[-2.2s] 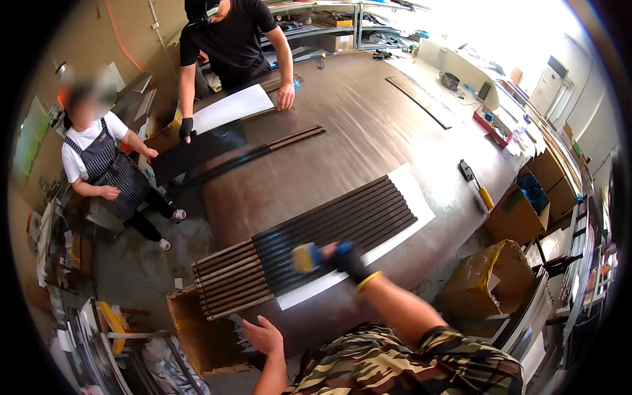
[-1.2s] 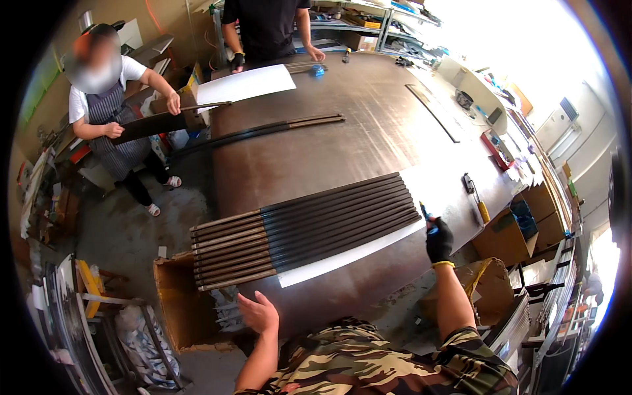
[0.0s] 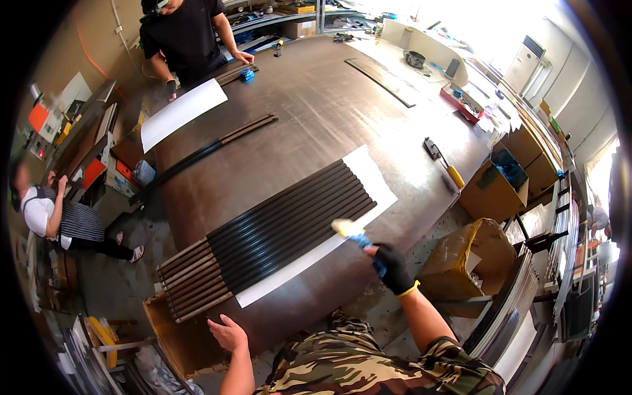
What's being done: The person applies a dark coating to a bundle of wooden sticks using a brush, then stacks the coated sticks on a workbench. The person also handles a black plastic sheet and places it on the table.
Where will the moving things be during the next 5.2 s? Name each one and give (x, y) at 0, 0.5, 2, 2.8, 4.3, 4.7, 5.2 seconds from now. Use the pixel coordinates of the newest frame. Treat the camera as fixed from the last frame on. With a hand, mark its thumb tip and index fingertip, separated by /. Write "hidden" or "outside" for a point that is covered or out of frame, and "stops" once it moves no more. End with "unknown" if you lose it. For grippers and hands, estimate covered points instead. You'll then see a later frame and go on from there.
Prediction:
blue-handled paintbrush: (359, 239) (363, 227) (247, 282) (326, 194) (355, 151) (359, 141) (361, 170)
left hand: (221, 316)/(207, 320) (224, 314)/(210, 319) (224, 318)/(210, 323) (229, 319)/(213, 323) (315, 265)/(302, 258) (270, 199)/(263, 195) (265, 206)/(264, 209)
right hand: (373, 253)/(371, 249) (359, 256)/(354, 253) (269, 280)/(269, 277) (337, 183)/(336, 189) (363, 147)/(362, 146) (372, 148)/(369, 142) (374, 173)/(374, 173)

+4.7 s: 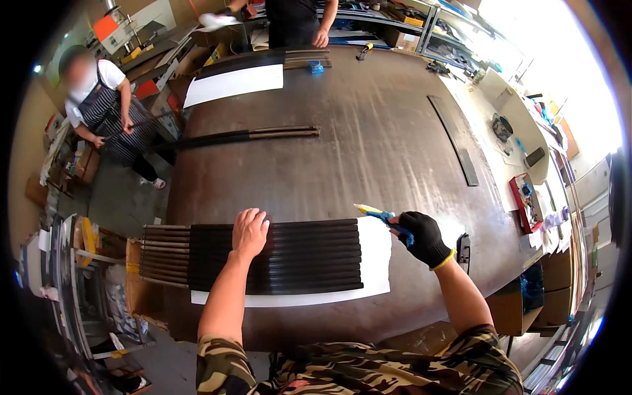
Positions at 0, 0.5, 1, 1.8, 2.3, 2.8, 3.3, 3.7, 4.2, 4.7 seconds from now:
blue-handled paintbrush: (382, 216) (367, 248) (373, 204) (345, 313) (304, 321) (309, 321) (285, 322) (302, 272) (288, 258) (258, 251)
left hand: (267, 223)/(263, 215) (261, 226)/(260, 227) (262, 224)/(262, 225) (260, 224)/(260, 224) (240, 222)/(237, 227) (183, 240)/(181, 227) (185, 240)/(181, 225) stops
right hand: (392, 232)/(393, 224) (378, 260)/(380, 257) (382, 214)/(384, 212) (360, 300)/(360, 299) (332, 313)/(331, 314) (328, 320)/(324, 311) (307, 305)/(307, 306) (307, 286)/(311, 286) (294, 276)/(297, 273) (262, 267)/(262, 266)

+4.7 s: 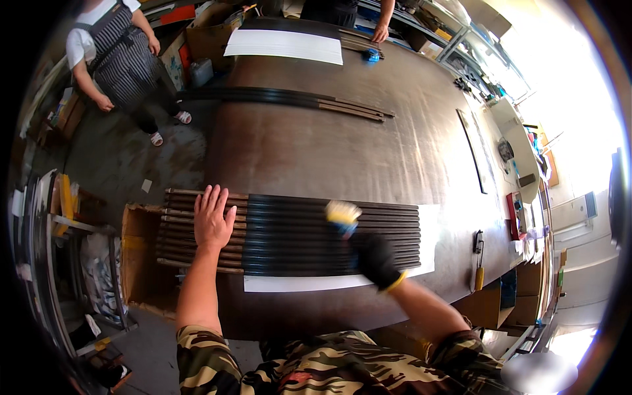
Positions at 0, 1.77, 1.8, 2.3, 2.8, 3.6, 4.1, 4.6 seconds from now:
blue-handled paintbrush: (347, 227) (275, 256) (290, 230) (277, 223) (276, 251) (276, 278) (269, 278) (264, 277)
right hand: (352, 244)/(350, 243) (297, 254)/(294, 255) (308, 235)/(305, 237) (303, 201)/(303, 205) (301, 233)/(300, 239) (293, 299)/(291, 291) (282, 290)/(280, 282) (275, 278)/(276, 275)

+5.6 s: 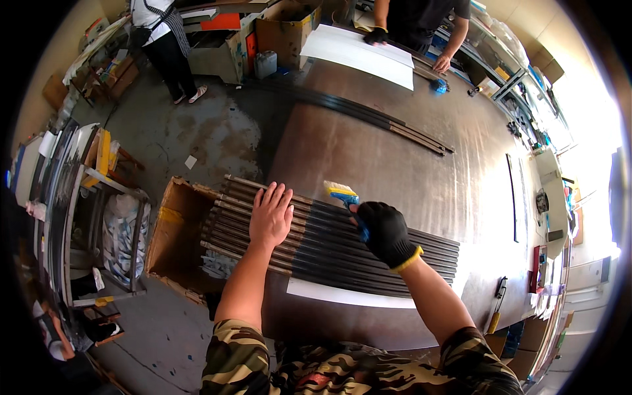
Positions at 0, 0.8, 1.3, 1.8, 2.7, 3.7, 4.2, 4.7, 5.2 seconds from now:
blue-handled paintbrush: (349, 202) (308, 320) (304, 337) (313, 316) (373, 277) (351, 315) (415, 305) (335, 277) (329, 258)
left hand: (291, 206)/(289, 190) (292, 205)/(291, 190) (294, 206)/(291, 189) (294, 208)/(291, 190) (293, 208)/(288, 188) (286, 285)/(273, 253) (290, 286)/(277, 254) (293, 286)/(283, 257) (294, 286)/(282, 257)
right hand: (351, 230)/(348, 222) (326, 312)/(322, 307) (327, 311)/(324, 306) (339, 288)/(334, 290) (402, 282)/(396, 277) (381, 314)/(374, 312) (416, 325)/(416, 321) (358, 279)/(352, 279) (349, 264)/(348, 262)

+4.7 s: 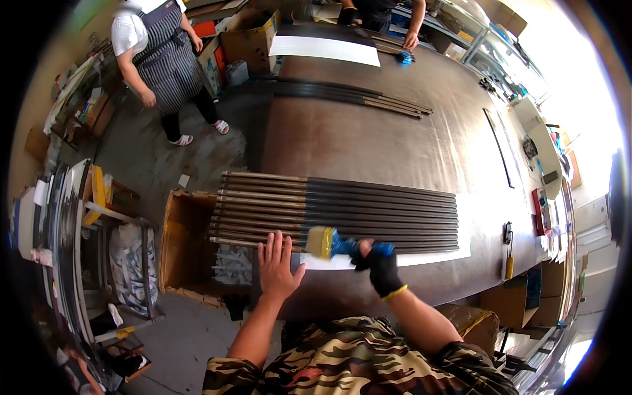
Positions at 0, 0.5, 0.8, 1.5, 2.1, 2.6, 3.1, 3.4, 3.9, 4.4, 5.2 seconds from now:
blue-handled paintbrush: (342, 246) (332, 227) (335, 211) (335, 188) (324, 254) (345, 199) (337, 199) (325, 238) (331, 215) (335, 184) (388, 214)
right hand: (363, 242)/(359, 245) (351, 228)/(350, 228) (353, 216)/(352, 215) (347, 214)/(342, 210) (340, 262)/(337, 257) (360, 189)/(359, 194) (358, 184)/(359, 190) (341, 230)/(343, 225) (345, 218)/(347, 217) (348, 169)/(351, 172) (403, 215)/(399, 225)

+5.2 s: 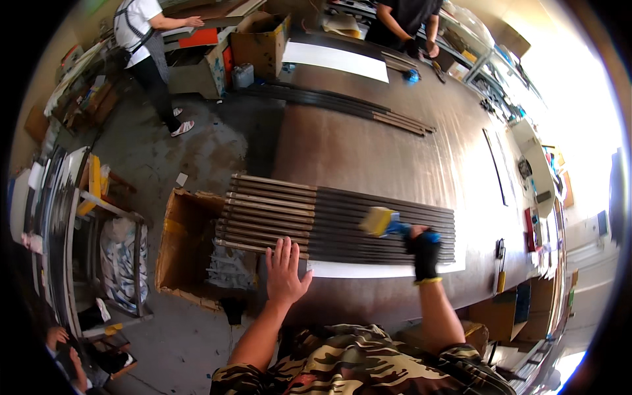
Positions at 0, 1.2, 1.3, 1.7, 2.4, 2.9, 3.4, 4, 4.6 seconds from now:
blue-handled paintbrush: (394, 226) (347, 196) (336, 226) (362, 163) (379, 235) (406, 216) (435, 233) (402, 272) (488, 195)
left hand: (310, 271)/(295, 244) (304, 270)/(289, 243) (299, 269)/(287, 244) (286, 264)/(288, 247) (279, 265)/(277, 249) (262, 278)/(248, 267) (320, 300)/(303, 294) (324, 300)/(307, 295) (330, 302)/(314, 295)
right hand: (408, 228)/(403, 237) (352, 219)/(351, 210) (342, 245)/(341, 235) (365, 182)/(364, 181) (404, 227)/(400, 225) (425, 218)/(422, 219) (449, 230)/(445, 230) (412, 273)/(409, 264) (493, 208)/(492, 207)

